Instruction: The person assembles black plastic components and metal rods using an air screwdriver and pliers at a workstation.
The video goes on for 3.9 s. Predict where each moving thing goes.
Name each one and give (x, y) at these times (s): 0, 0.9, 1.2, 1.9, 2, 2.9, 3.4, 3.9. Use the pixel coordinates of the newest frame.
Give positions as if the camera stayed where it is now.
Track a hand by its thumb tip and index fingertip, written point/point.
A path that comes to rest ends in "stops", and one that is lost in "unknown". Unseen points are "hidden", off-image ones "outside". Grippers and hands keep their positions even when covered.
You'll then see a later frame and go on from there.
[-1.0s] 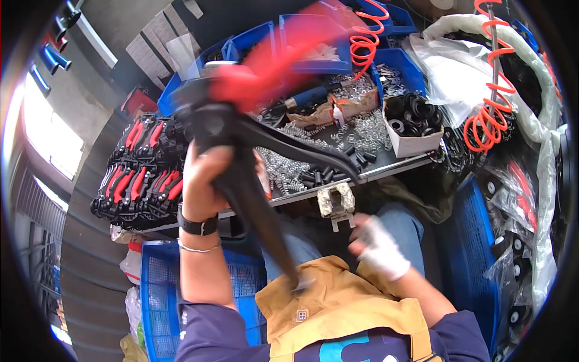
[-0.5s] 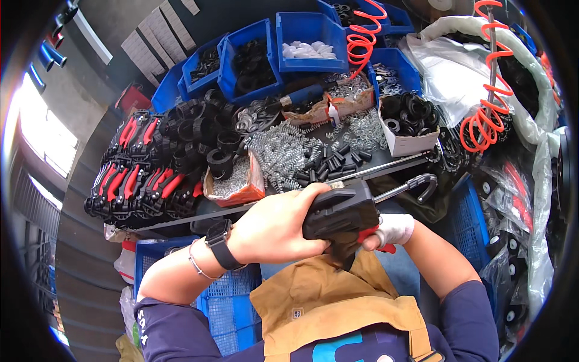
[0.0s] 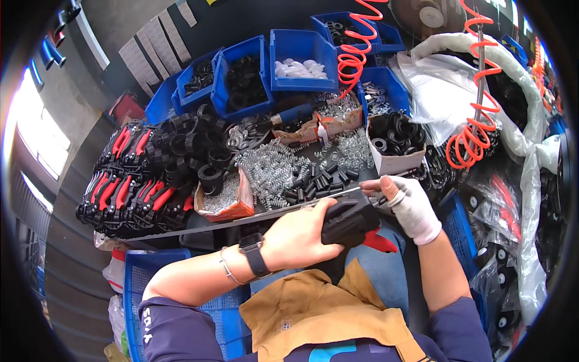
black caulking gun with red trigger: (353, 220) (511, 253) (503, 264) (496, 153) (482, 142) (460, 176) (438, 90) (203, 149)
clear plastic bag: hidden hidden (456, 102) (433, 92) (425, 92) (439, 148) (410, 95) (210, 151)
left hand: (336, 247)/(332, 204) (433, 66)/(452, 48) (458, 70)/(460, 70) (387, 78)/(413, 46) (389, 77)/(424, 46) (438, 274)/(462, 267) (377, 198)/(377, 186) (262, 243)/(238, 213)
right hand: (384, 178)/(368, 183) (424, 259)/(460, 236) (423, 254)/(447, 232) (455, 311)/(461, 267) (459, 305)/(463, 260) (454, 315)/(444, 282) (475, 225)/(431, 206) (248, 266)/(242, 240)

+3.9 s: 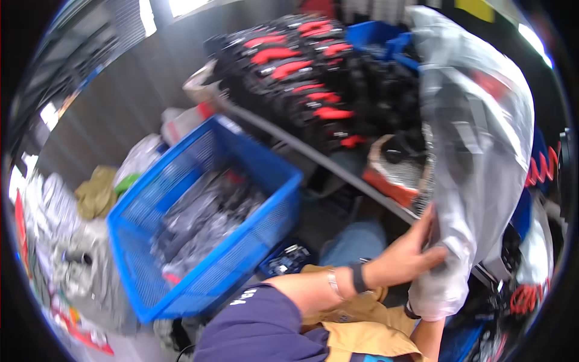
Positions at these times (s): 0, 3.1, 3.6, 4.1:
left hand: (440, 255)/(429, 211) (292, 173)/(292, 164) (339, 132)/(339, 125) (286, 104)/(282, 95)

